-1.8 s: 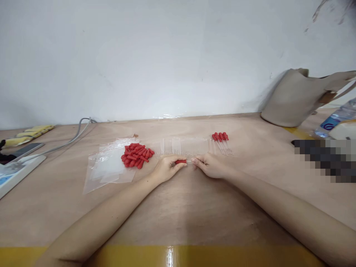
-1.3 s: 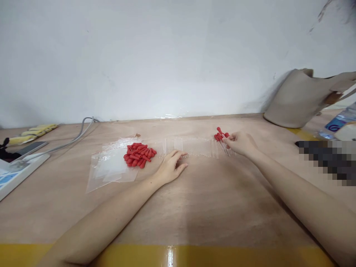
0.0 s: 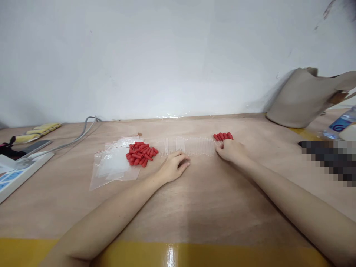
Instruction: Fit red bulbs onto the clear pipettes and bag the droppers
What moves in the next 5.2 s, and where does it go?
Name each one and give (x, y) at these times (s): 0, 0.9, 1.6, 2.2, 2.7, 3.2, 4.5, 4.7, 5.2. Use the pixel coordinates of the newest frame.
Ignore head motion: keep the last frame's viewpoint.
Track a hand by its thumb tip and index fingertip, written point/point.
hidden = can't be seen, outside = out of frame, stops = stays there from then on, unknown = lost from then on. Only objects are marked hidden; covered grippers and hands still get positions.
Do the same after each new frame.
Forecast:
red rubber bulb: hidden hidden (188, 163) (185, 157) (189, 164) (187, 159) (186, 162) (196, 147) (224, 136)
clear pipette: hidden (212, 145) (200, 155) (197, 157) (198, 163) (200, 158) (196, 161) (207, 149) (231, 144)
right hand: (219, 146)/(222, 151) (212, 149)/(214, 150) (205, 158)/(201, 157) (203, 160)/(199, 159) (202, 162)/(196, 162) (204, 160)/(199, 157) (199, 161)/(204, 169) (209, 148)/(211, 154) (230, 139)/(235, 146)

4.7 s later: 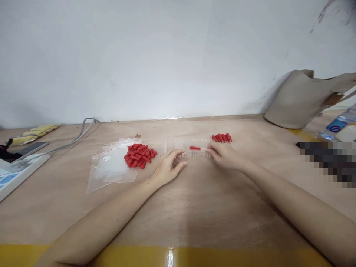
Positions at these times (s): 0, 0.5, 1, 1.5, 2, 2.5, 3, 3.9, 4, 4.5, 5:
red rubber bulb: (195, 148) (223, 138) hidden hidden hidden hidden hidden hidden hidden hidden hidden
clear pipette: (206, 151) (230, 145) hidden hidden hidden hidden hidden hidden hidden hidden hidden
red rubber bulb: hidden hidden hidden hidden hidden (162, 144) (186, 163) stops
clear pipette: hidden hidden hidden (213, 141) (211, 146) (207, 148) (198, 156) (197, 160) (196, 162) (197, 160) (197, 163)
left hand: (186, 163)/(187, 154) (188, 167)/(189, 166) (188, 167)/(189, 166) (176, 156)/(176, 156) (155, 150)/(153, 152) (160, 149)/(163, 145) (187, 164)/(189, 163) (188, 162)/(191, 162) (189, 163)/(191, 164) (190, 164)/(191, 160) (190, 166)/(191, 164)
right hand: (208, 150)/(210, 156) (229, 140)/(234, 147) (214, 146)/(221, 154) (215, 145)/(218, 147) (210, 149)/(207, 144) (210, 150)/(205, 148) (204, 157)/(200, 157) (202, 161)/(196, 162) (203, 161)/(196, 162) (203, 162)/(197, 160) (204, 164)/(202, 166)

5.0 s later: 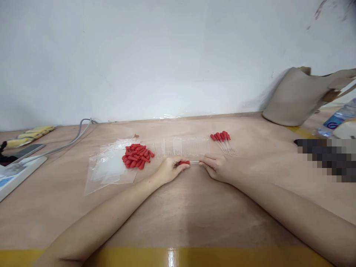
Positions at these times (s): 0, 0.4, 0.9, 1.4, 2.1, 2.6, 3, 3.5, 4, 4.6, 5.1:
red rubber bulb: (184, 162) (184, 165) (184, 164) (212, 133) (213, 137) stops
clear pipette: (196, 162) (194, 165) (194, 164) (218, 141) (217, 145) hidden hidden hidden hidden hidden hidden
red rubber bulb: hidden hidden hidden hidden hidden hidden hidden (152, 152) (174, 152) (186, 164) (185, 158)
clear pipette: hidden hidden hidden hidden hidden hidden (208, 145) (201, 155) (201, 157) (199, 157) (198, 157)
left hand: (189, 165)/(190, 164) (189, 167)/(191, 164) (189, 166)/(191, 164) (188, 164)/(188, 154) (188, 164)/(189, 160) (189, 165)/(189, 162) (162, 155)/(161, 156) (151, 154)/(152, 157) (172, 153)/(175, 153) (190, 164)/(189, 164) (186, 159)/(189, 158)
right hand: (203, 163)/(201, 165) (199, 164)/(199, 168) (197, 164)/(200, 171) (218, 143)/(221, 150) (217, 143)/(223, 149) (210, 145)/(213, 145) (208, 142)/(212, 147) (205, 158)/(207, 160) (205, 159)/(208, 161) (205, 160)/(202, 158) (204, 162)/(201, 160)

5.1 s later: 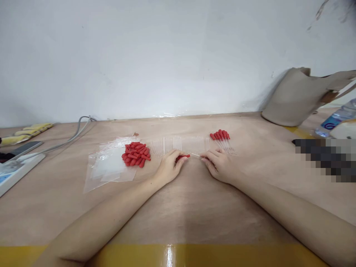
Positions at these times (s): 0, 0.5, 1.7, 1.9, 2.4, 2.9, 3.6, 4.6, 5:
red rubber bulb: (185, 156) (185, 160) (184, 163) (183, 163) (182, 165) (183, 164) (182, 166) (185, 159) (184, 161)
clear pipette: (197, 156) (196, 160) (197, 162) (196, 162) (194, 164) (195, 163) (193, 166) (195, 160) (196, 162)
left hand: (186, 158)/(188, 157) (187, 159)/(189, 160) (191, 164)/(191, 165) (190, 165)/(190, 164) (191, 167)/(188, 166) (189, 167)/(189, 163) (190, 169)/(189, 167) (189, 163)/(189, 159) (190, 165)/(190, 161)
right hand: (204, 161)/(200, 158) (202, 163)/(198, 164) (203, 162)/(201, 165) (203, 162)/(200, 165) (200, 164)/(199, 168) (201, 163)/(199, 164) (196, 164)/(201, 173) (196, 161)/(197, 163) (196, 163)/(199, 168)

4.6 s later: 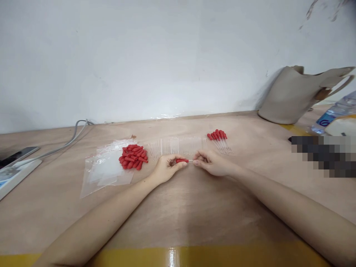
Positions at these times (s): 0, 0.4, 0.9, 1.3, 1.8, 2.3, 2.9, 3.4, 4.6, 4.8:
red rubber bulb: (182, 160) (182, 163) (209, 131) (211, 136) hidden hidden hidden hidden hidden hidden
clear pipette: (193, 161) (193, 162) (216, 138) hidden hidden hidden hidden hidden hidden hidden
red rubber bulb: hidden hidden hidden hidden hidden hidden hidden (143, 155) (183, 159) (182, 159)
clear pipette: hidden hidden hidden hidden hidden (203, 145) (199, 149) (199, 153) (194, 158) (192, 159)
left hand: (187, 165)/(187, 160) (188, 166)/(188, 162) (190, 168)/(185, 170) (192, 172)/(182, 174) (192, 173)/(182, 174) (189, 170)/(184, 170) (173, 153)/(164, 160) (145, 161)/(146, 161) (186, 162)/(186, 161) (186, 161)/(186, 161)
right hand: (194, 162)/(195, 164) (194, 164)/(197, 169) (214, 136)/(219, 143) (213, 141)/(216, 146) (209, 141)/(215, 146) (205, 143)/(208, 147) (201, 152)/(204, 154) (205, 156)/(204, 156) (200, 162)/(196, 160) (199, 162)/(195, 162)

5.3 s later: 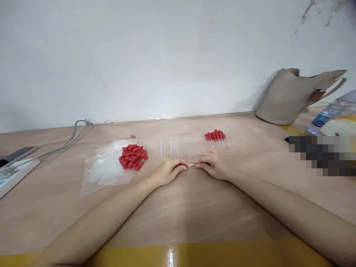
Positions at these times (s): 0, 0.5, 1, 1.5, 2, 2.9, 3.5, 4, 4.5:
red rubber bulb: (184, 165) (181, 164) (180, 163) (181, 166) (182, 164) (203, 138) stops
clear pipette: (192, 165) (192, 164) (192, 162) (192, 166) (192, 165) (211, 145) hidden hidden hidden
clear pipette: hidden hidden hidden hidden hidden hidden (201, 146) (200, 139) (202, 153)
left hand: (186, 166)/(188, 168) (187, 167)/(188, 164) (186, 166)/(186, 164) (186, 169)/(188, 167) (187, 167)/(188, 163) (185, 165)/(186, 163) (185, 165)/(186, 165) (184, 165)/(185, 165) (153, 142)/(152, 143)
right hand: (197, 164)/(192, 166) (198, 163)/(195, 165) (198, 162)/(197, 164) (196, 164)/(195, 168) (196, 164)/(196, 169) (213, 140)/(217, 146) (204, 144)/(205, 147) (203, 143)/(204, 143) (210, 155)/(204, 155)

